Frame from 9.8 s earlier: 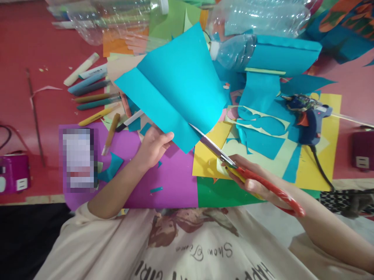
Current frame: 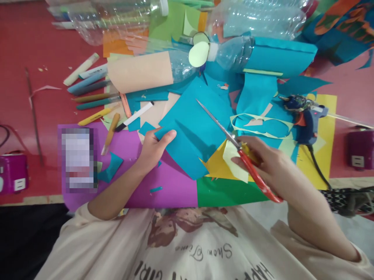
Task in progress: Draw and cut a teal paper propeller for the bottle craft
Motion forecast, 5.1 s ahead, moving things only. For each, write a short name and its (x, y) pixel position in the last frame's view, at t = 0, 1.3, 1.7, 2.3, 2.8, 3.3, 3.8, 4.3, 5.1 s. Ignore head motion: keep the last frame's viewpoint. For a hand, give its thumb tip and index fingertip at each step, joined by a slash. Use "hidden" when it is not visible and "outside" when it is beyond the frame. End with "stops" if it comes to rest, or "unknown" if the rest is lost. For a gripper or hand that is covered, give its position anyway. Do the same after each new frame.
scissors with red and yellow handles: (240, 149) (252, 122) stops
large teal paper sheet: (196, 124) (201, 105) stops
teal paper strip: hidden (203, 121) (212, 110) (219, 95) (205, 112) (202, 123) (201, 122) (186, 123) (181, 141)
plastic bottle wrapped in peach paper: (152, 70) (152, 70) (156, 66) (175, 118) (192, 166) (196, 179) (196, 179) (195, 179) (238, 147)
left hand: (173, 131)/(166, 142) (160, 117)/(164, 111) (160, 90)/(154, 50) unknown
right hand: (230, 158)/(231, 146) (203, 126)/(213, 131) (215, 113)/(216, 113) (225, 109)/(222, 102) (220, 116)/(207, 120) (204, 131)/(197, 126) (220, 127)/(219, 121) (192, 196)/(203, 150) (251, 152)/(237, 135)

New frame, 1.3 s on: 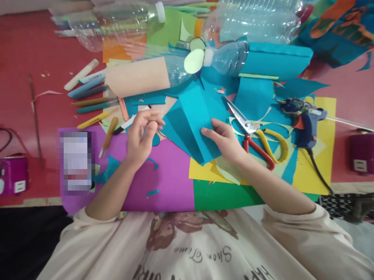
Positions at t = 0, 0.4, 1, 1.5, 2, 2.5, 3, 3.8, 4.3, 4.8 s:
teal paper strip: (199, 124) (209, 113) (215, 98) (201, 116) (198, 127) (197, 126) (182, 126) (177, 145) (180, 142) (185, 150)
plastic bottle wrapped in peach paper: (149, 75) (153, 72) (170, 122) (187, 170) (191, 184) (191, 184) (191, 182) (234, 151) (232, 151) (230, 150)
left hand: (155, 121)/(160, 115) (157, 95)/(150, 56) unknown
right hand: (198, 130)/(209, 135) (211, 117)/(213, 117) (221, 113)/(218, 105) (216, 120)/(203, 124) (200, 135)/(193, 129) (215, 131)/(214, 125) (188, 201)/(200, 154) (247, 156)/(233, 138) (245, 148)/(230, 138) (227, 157)/(224, 137)

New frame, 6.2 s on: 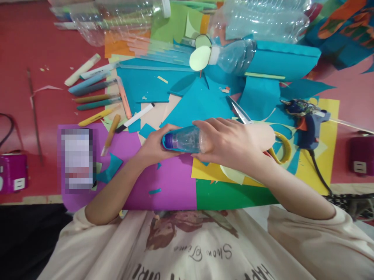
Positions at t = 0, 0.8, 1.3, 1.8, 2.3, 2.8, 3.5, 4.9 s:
teal paper strip: (174, 151) (174, 151) (173, 151) (188, 148) (190, 150) (189, 149) (188, 148) (187, 158)
plastic bottle wrapped in peach paper: (219, 139) (219, 139) (219, 139) (232, 149) (231, 154) (231, 154) (231, 153) (231, 160)
left hand: (187, 152)/(182, 133) (186, 152)/(183, 133) (187, 153)/(183, 133) (182, 148)/(178, 127) (184, 146)/(175, 144) (179, 140)/(175, 145) (183, 143)/(176, 140) (181, 143)/(180, 140)
right hand: (193, 151)/(195, 127) (193, 150)/(197, 135) (193, 151)/(191, 126) (203, 150)/(208, 130) (201, 155)/(209, 135) (200, 155)/(207, 137) (203, 154)/(211, 131) (206, 161)/(205, 141)

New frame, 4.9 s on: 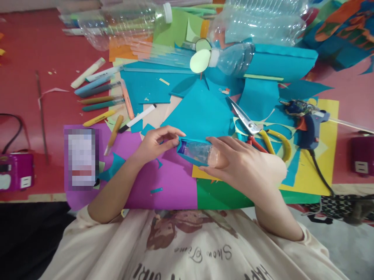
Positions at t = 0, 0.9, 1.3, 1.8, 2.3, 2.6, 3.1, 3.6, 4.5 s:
teal paper strip: (188, 157) (188, 159) (184, 154) (187, 158) (188, 159) (187, 159) (188, 149) (189, 149) (185, 152)
plastic bottle wrapped in peach paper: (231, 159) (230, 160) (231, 161) (232, 159) (233, 160) (232, 160) (239, 149) (236, 152) (229, 157)
left hand: (182, 142)/(180, 140) (182, 144)/(184, 145) (182, 144)/(182, 146) (182, 144)/(184, 144) (184, 143)/(182, 144) (184, 142)/(182, 144) (176, 133)/(174, 136) (184, 136)/(177, 139) (182, 132)/(182, 142)
right hand: (206, 160)/(206, 141) (204, 163)/(205, 142) (202, 163)/(205, 144) (204, 164)/(210, 140) (205, 164)/(210, 140) (206, 163)/(209, 141) (205, 151)/(210, 131) (204, 152)/(211, 132) (200, 160)/(208, 137)

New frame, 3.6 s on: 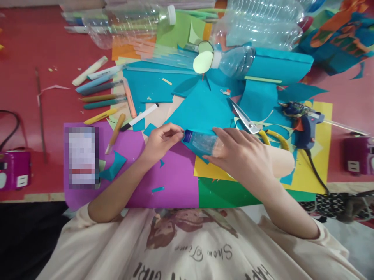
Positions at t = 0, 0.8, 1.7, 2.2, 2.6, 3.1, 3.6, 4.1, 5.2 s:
teal paper strip: (192, 148) (188, 150) (193, 149) (192, 148) (192, 150) (194, 136) (195, 135) (196, 137) (198, 137)
plastic bottle wrapped in peach paper: (237, 151) (231, 155) (239, 154) (234, 154) stops
left hand: (187, 135)/(179, 137) (185, 130)/(184, 140) (188, 135)/(178, 142) (187, 134)/(177, 141) (183, 135)/(175, 145) (185, 136)/(175, 145) (188, 135)/(176, 142) (187, 139)/(182, 133) (189, 140)/(189, 138)
right hand: (206, 150)/(212, 131) (203, 158)/(210, 136) (208, 153)/(215, 133) (202, 152)/(209, 133) (200, 154)/(208, 135) (201, 154)/(208, 135) (204, 152)/(210, 134) (205, 155)/(207, 136) (207, 154)/(211, 136)

